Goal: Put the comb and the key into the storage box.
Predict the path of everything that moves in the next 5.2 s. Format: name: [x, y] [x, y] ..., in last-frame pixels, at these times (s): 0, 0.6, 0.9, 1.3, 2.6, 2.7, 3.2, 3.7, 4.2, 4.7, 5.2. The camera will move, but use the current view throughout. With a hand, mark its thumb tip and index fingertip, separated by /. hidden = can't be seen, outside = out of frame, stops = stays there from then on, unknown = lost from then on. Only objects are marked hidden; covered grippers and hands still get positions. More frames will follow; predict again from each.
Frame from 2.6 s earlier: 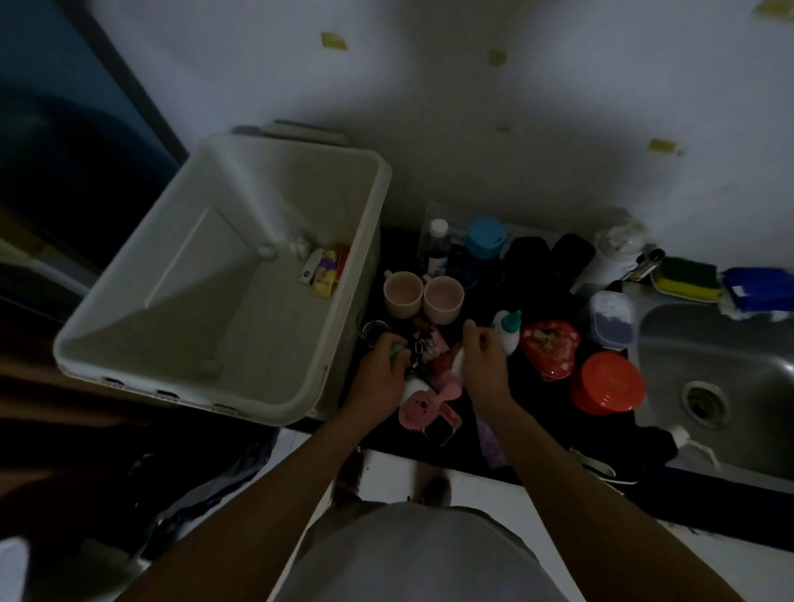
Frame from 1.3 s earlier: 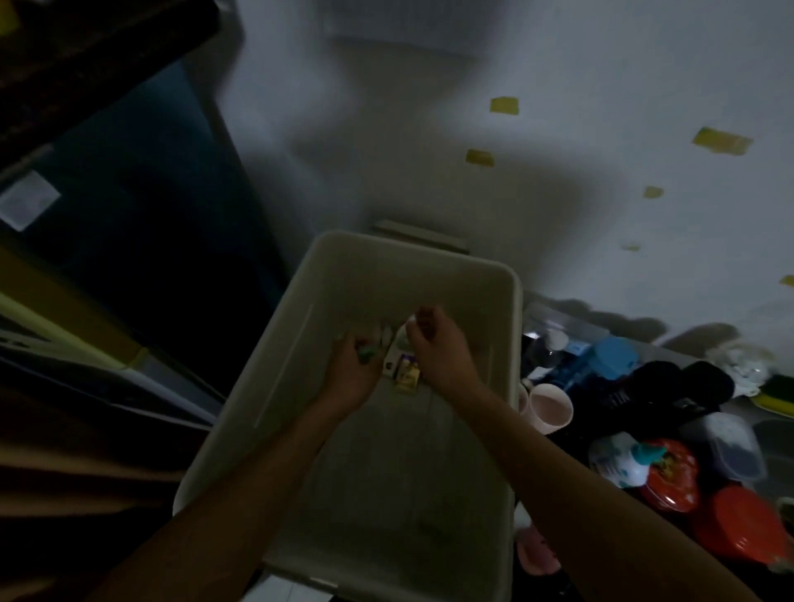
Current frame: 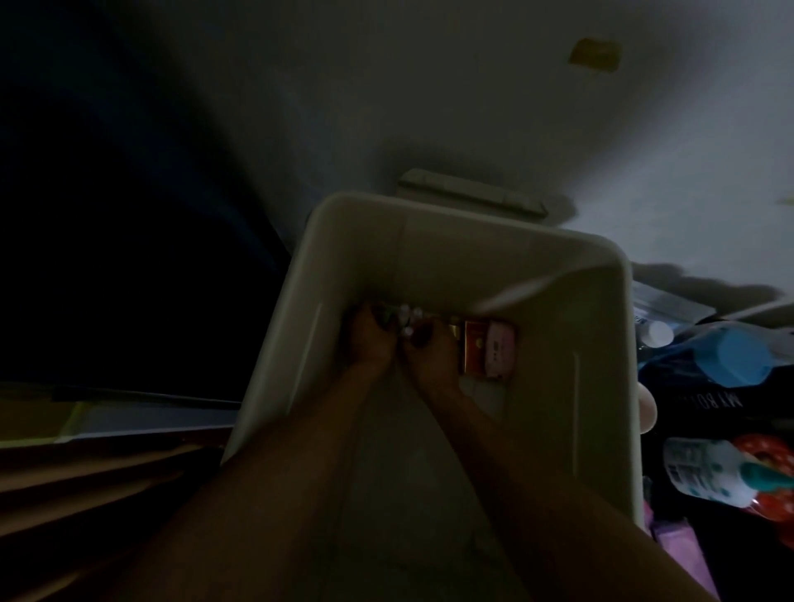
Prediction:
purple pencil case: [684, 551] [684, 551] [684, 551] [684, 551] [684, 551] [684, 551] [684, 551] [674, 546] [649, 531] [648, 526] [663, 533]
small green item: [383, 317] [379, 333] [385, 317] hidden hidden hidden hidden hidden hidden hidden hidden
left hand: [399, 315]/[388, 315] [387, 340]/[377, 326] [409, 338]/[411, 358] [417, 346]/[415, 354] [746, 497]/[787, 470] outside outside outside outside outside/[713, 600] [760, 580]/[711, 522]
right hand: [409, 329]/[407, 331] [407, 330]/[406, 340] [424, 363]/[429, 353] [433, 389]/[430, 379] outside outside outside outside/[734, 583] [687, 592]/[720, 585] [692, 585]/[698, 577] [720, 601]/[729, 601]

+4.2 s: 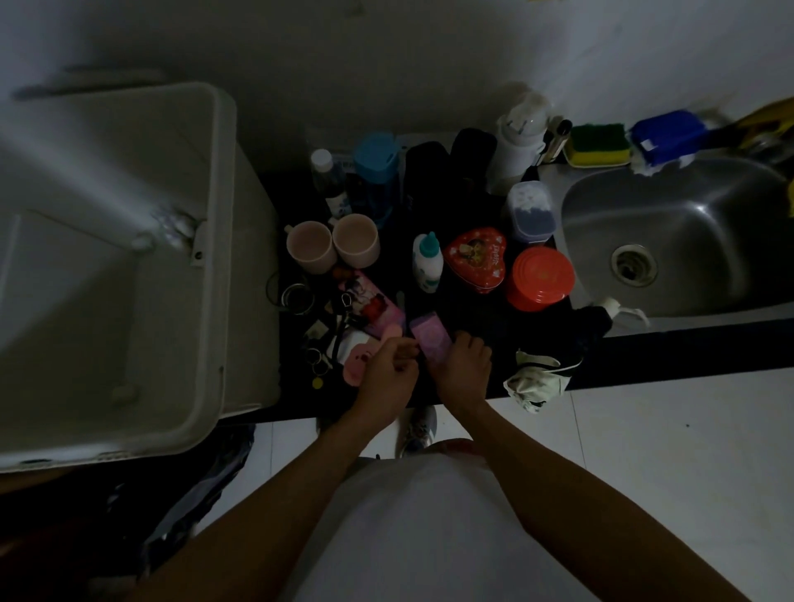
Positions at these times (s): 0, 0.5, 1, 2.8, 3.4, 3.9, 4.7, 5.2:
purple pencil case: [432, 338] [433, 335] [403, 322] [350, 331] [339, 340] [335, 348] [341, 352] [361, 334]
pink cartoon-printed case lid: [371, 303] [371, 303] [371, 303] [371, 303] [366, 300] [367, 295] [389, 285] [367, 295]
left hand: [410, 364]/[418, 346] [415, 368]/[420, 348] [413, 310]/[392, 288] [270, 333]/[302, 324] [325, 313]/[339, 312] [328, 324]/[343, 320] [329, 328]/[346, 327] [340, 290]/[378, 305]
right hand: [426, 359]/[458, 347] [433, 353]/[446, 349] [406, 341]/[411, 338] [388, 335]/[394, 319] [371, 325]/[394, 307] [377, 317]/[390, 323] [413, 301]/[410, 300] [392, 314]/[387, 306]

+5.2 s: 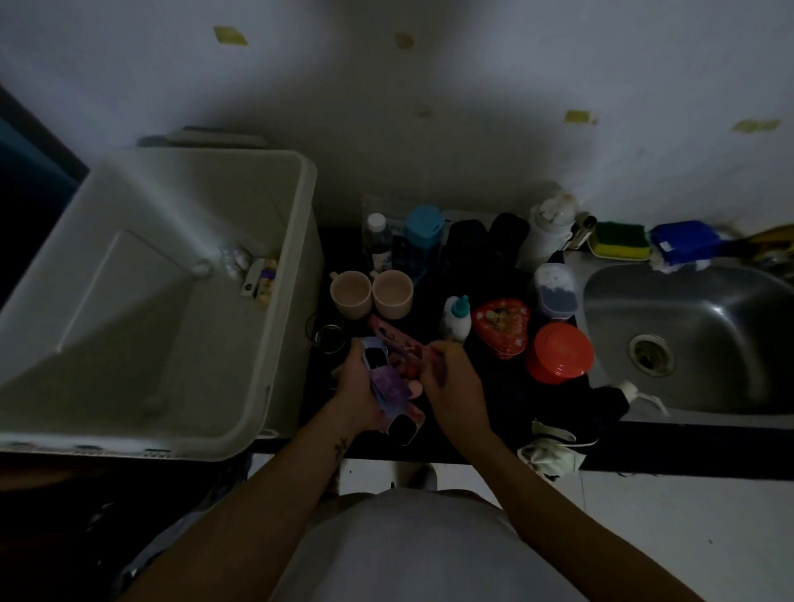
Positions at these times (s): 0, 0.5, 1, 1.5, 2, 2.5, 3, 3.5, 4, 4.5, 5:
pink hairbrush: [412, 390] [412, 390] [412, 390] [412, 390] [412, 390] [412, 390] [365, 408] [358, 411] [380, 335] [327, 257] [149, 170]
purple pencil case: [386, 380] [376, 362] [375, 362] [388, 366] [386, 370] [365, 391] [336, 421] [327, 420] [343, 375] [308, 288] [188, 241]
pink cartoon-printed case lid: [402, 343] [378, 354] [374, 355] [389, 361] [387, 367] hidden hidden hidden hidden hidden hidden
left hand: [377, 335]/[408, 354] [349, 323]/[380, 334] [351, 319]/[386, 335] [375, 319]/[412, 333] [381, 330]/[413, 345] [352, 354]/[381, 368] [318, 388]/[346, 395] [310, 389]/[338, 397] [321, 341]/[353, 347] [284, 241]/[331, 265] [158, 190]/[218, 205]
right hand: [422, 364]/[419, 355] [392, 394]/[381, 371] [372, 411]/[374, 367] [369, 418]/[380, 347] [366, 424]/[379, 342] [367, 442]/[379, 378] [400, 424]/[393, 391] [398, 420]/[381, 393] [389, 381]/[399, 375] [365, 291]/[363, 311] [267, 240]/[265, 257]

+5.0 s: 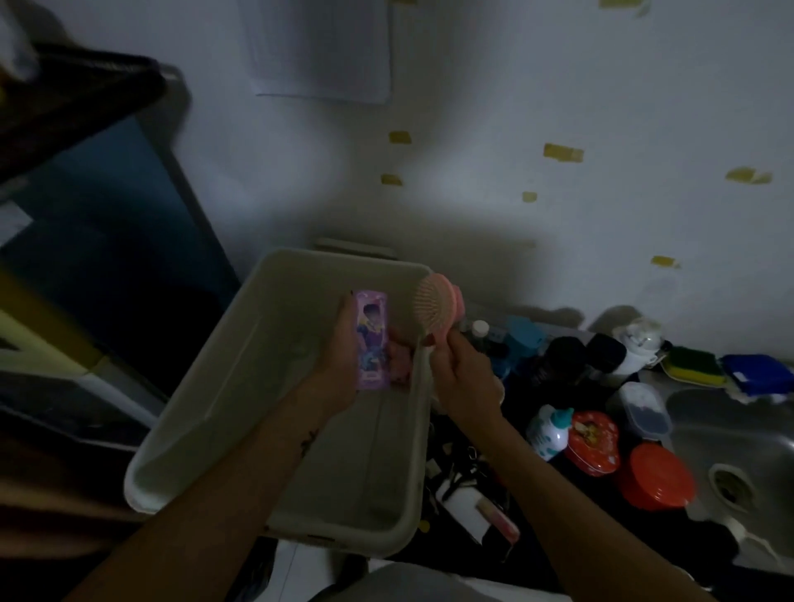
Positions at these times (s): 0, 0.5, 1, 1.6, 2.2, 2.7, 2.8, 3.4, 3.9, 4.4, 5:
pink hairbrush: [438, 305] [352, 293] [328, 339] [336, 356] [334, 364] [347, 370] [356, 374] [348, 357] [315, 357] [304, 344] [313, 340]
purple pencil case: [371, 340] [295, 354] [301, 346] [310, 349] [308, 354] [302, 357] stops
left hand: [357, 298]/[400, 314] [281, 320]/[310, 340] [309, 351]/[296, 352] [321, 357]/[304, 352] [313, 376]/[301, 354] [297, 420]/[302, 396] [294, 412]/[298, 392] [319, 406]/[309, 373] [321, 406]/[314, 374] [316, 401]/[309, 369] [316, 408]/[308, 372]
right hand: [437, 346]/[434, 361] [352, 332]/[342, 344] [339, 368]/[333, 375] [336, 388]/[333, 388] [333, 392]/[332, 392] [344, 400]/[345, 396] [349, 401]/[356, 394] [351, 389]/[347, 385] [319, 389]/[312, 380] [312, 369]/[315, 351] [303, 370]/[298, 369]

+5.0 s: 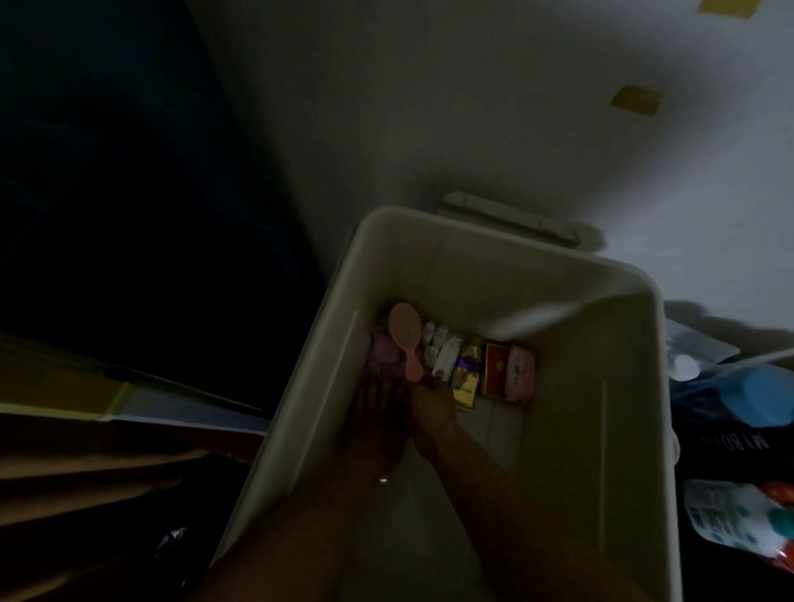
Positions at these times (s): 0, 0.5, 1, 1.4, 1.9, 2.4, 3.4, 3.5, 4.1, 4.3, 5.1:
key bunch with red charm: [670, 580] [670, 580] [670, 580] [670, 580] [670, 580] [670, 580] [648, 582] [639, 579] [650, 574] [679, 594] outside
left hand: [406, 423]/[399, 376] [412, 421]/[397, 375] [417, 429]/[410, 374] [460, 429]/[460, 359] [608, 422]/[606, 368] outside outside/[622, 570] outside/[619, 575] outside/[640, 596] outside/[652, 579] outside
right hand: [400, 384]/[393, 382] [425, 408]/[427, 389] [452, 424]/[446, 403] [477, 430]/[466, 404] [664, 434]/[662, 395] outside [667, 596]/[643, 570] [653, 590]/[625, 544] [660, 567]/[651, 544] [701, 575]/[690, 556] [715, 572]/[707, 544]

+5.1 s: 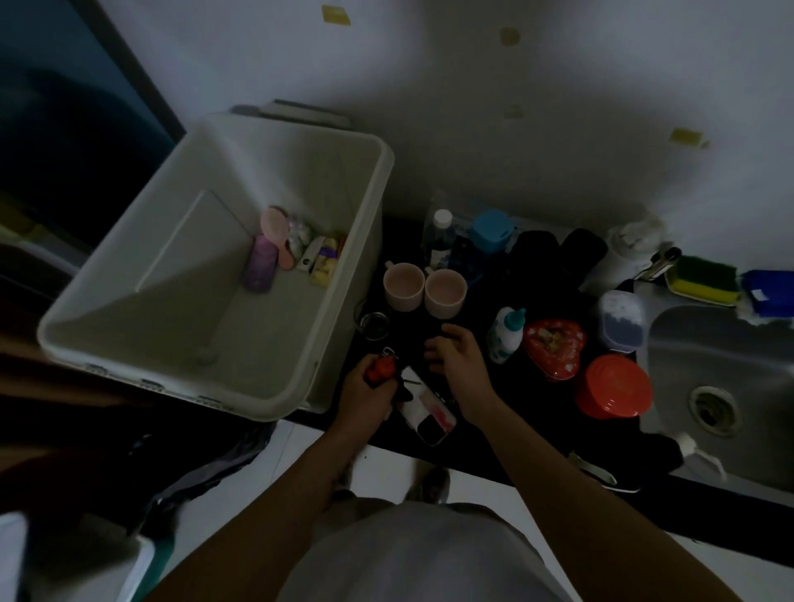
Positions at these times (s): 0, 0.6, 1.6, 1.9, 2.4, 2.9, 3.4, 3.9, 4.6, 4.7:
key bunch with red charm: [383, 370] [355, 391] [340, 398] [343, 395] [388, 356] [388, 275] [231, 198] [211, 225] [235, 243] [238, 244]
keys with pale tag: hidden [377, 369] [370, 367] [370, 360] [420, 332] [442, 260] [333, 213] [264, 236] [277, 271] [279, 268]
left hand: [395, 384]/[398, 364] [364, 408]/[361, 379] [349, 417]/[355, 398] [356, 409]/[358, 389] [400, 370]/[406, 351] [396, 285]/[413, 273] [240, 206]/[266, 205] [218, 234]/[232, 221] [240, 237]/[252, 241] [241, 245]/[248, 244]
right hand: [435, 340]/[440, 329] [398, 374]/[379, 367] [380, 377]/[371, 367] [383, 360]/[371, 357] [438, 321]/[434, 315] [469, 247]/[456, 230] [360, 200]/[338, 179] [275, 230]/[265, 218] [290, 275]/[289, 263] [289, 274]/[288, 262]

